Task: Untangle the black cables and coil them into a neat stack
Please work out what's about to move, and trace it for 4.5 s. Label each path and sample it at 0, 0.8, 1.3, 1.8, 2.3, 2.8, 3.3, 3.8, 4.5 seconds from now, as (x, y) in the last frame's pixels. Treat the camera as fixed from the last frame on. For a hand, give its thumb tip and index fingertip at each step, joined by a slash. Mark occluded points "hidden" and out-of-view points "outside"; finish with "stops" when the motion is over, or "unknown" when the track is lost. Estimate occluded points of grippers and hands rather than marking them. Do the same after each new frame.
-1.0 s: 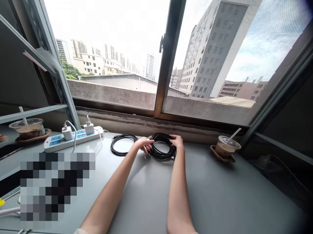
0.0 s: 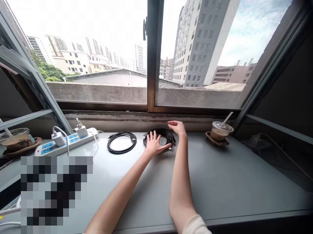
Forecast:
left hand: (171, 145)/(159, 135) (169, 143)/(158, 134) (169, 145)/(159, 133) (169, 144)/(157, 132) (165, 142)/(164, 144) (167, 147)/(163, 146) (166, 146)/(163, 148) (154, 140)/(152, 135) (162, 156)/(160, 146)
right hand: (167, 124)/(167, 124) (161, 133)/(163, 134) (163, 134)/(167, 134) (161, 132)/(163, 132) (160, 130)/(162, 130) (163, 129)/(164, 128) unknown

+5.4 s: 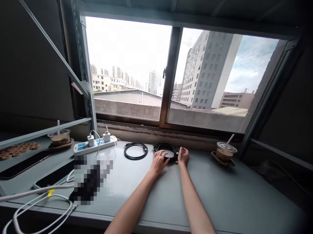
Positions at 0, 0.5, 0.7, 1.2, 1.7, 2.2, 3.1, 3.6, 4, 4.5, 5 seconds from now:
left hand: (168, 159)/(168, 154) (137, 161)/(138, 154) (137, 161)/(136, 153) (138, 154)/(136, 149) (134, 150)/(132, 153) (133, 153)/(131, 156) (137, 153)/(135, 157) (147, 156)/(143, 156) (149, 153)/(143, 154) (151, 155)/(145, 158) (150, 155)/(148, 156)
right hand: (180, 147)/(182, 147) (192, 163)/(193, 160) (191, 166)/(192, 162) (191, 160)/(191, 158) (190, 158)/(190, 156) (189, 159)/(190, 152) (192, 158)/(193, 158) (195, 160)/(193, 159) (194, 160)/(192, 159) (195, 161)/(193, 159) (197, 163)/(193, 161)

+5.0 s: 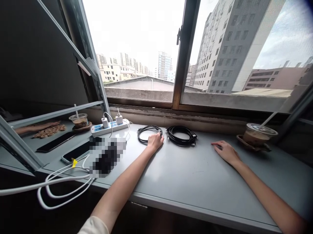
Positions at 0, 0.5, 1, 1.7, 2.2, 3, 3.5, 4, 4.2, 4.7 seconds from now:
coiled black cable: (149, 135) (152, 127) (146, 115) (142, 108) (150, 107) (185, 80) (192, 107) (181, 105) (182, 97) (185, 99)
left hand: (162, 136)/(159, 137) (161, 127)/(157, 125) (165, 97)/(158, 93) (158, 83)/(156, 85) (165, 86)/(164, 86) (129, 81)/(125, 75) (184, 82)/(186, 100) (162, 78)/(170, 79) (157, 78)/(163, 79) (171, 78)/(174, 93)
right hand: (216, 146)/(211, 144) (217, 145)/(212, 144) (212, 145)/(208, 144) (203, 131)/(199, 129) (157, 95)/(157, 101) (232, 75)/(228, 77) (191, 92)/(190, 90) (213, 77)/(207, 80) (240, 66)/(233, 65) (215, 72)/(206, 66)

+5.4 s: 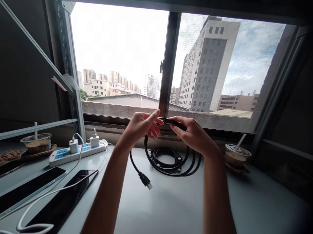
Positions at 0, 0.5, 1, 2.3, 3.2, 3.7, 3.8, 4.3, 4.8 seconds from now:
coiled black cable: (169, 146) (174, 128) (167, 132) (186, 114) (175, 118) (175, 126) (174, 128) (170, 130) (159, 124)
left hand: (164, 111)/(164, 126) (164, 118)/(164, 126) (155, 108)/(148, 123) (177, 125)/(179, 129) (161, 107)/(162, 115) (172, 115)/(162, 123) (167, 111)/(159, 124) (168, 111)/(162, 118) (160, 106)/(142, 124)
right hand: (169, 126)/(164, 123) (179, 111)/(177, 105) (170, 117)/(170, 118) (199, 106)/(203, 108) (190, 107)/(191, 97) (188, 111)/(186, 106) (186, 111)/(183, 108) (181, 111)/(177, 106) (171, 113)/(172, 124)

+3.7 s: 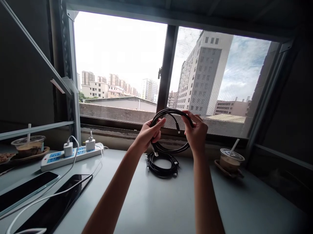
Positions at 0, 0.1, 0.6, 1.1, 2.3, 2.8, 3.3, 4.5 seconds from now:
coiled black cable: (171, 131) (170, 132) (167, 135) (155, 131) (158, 133) (162, 135) (167, 138) (170, 154)
left hand: (169, 120)/(159, 128) (165, 116)/(157, 129) (165, 116)/(159, 122) (157, 111)/(140, 128) (146, 109)/(138, 120) (166, 120)/(162, 124) (171, 125)/(177, 123) (161, 149)/(160, 147)
right hand: (184, 116)/(182, 112) (182, 116)/(180, 113) (177, 116)/(173, 112) (168, 118)/(169, 129) (167, 119)/(166, 110) (160, 129)/(159, 126) (165, 127)/(163, 125) (175, 144)/(176, 145)

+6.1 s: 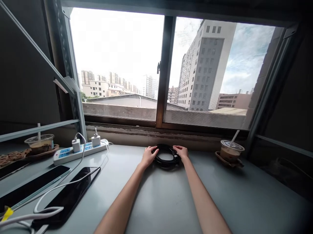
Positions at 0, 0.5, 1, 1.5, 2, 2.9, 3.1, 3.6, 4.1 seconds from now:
left hand: (157, 149)/(157, 147) (153, 148)/(155, 150) (154, 149)/(156, 147) (152, 147)/(153, 145) (145, 153)/(144, 154) (148, 154)/(147, 156) stops
right hand: (174, 147)/(175, 147) (182, 156)/(184, 156) (182, 156)/(184, 158) (183, 156)/(184, 158) (184, 154)/(185, 156) (183, 157)/(185, 156) (183, 157)/(185, 157) (182, 157)/(184, 159) (182, 157)/(184, 159)

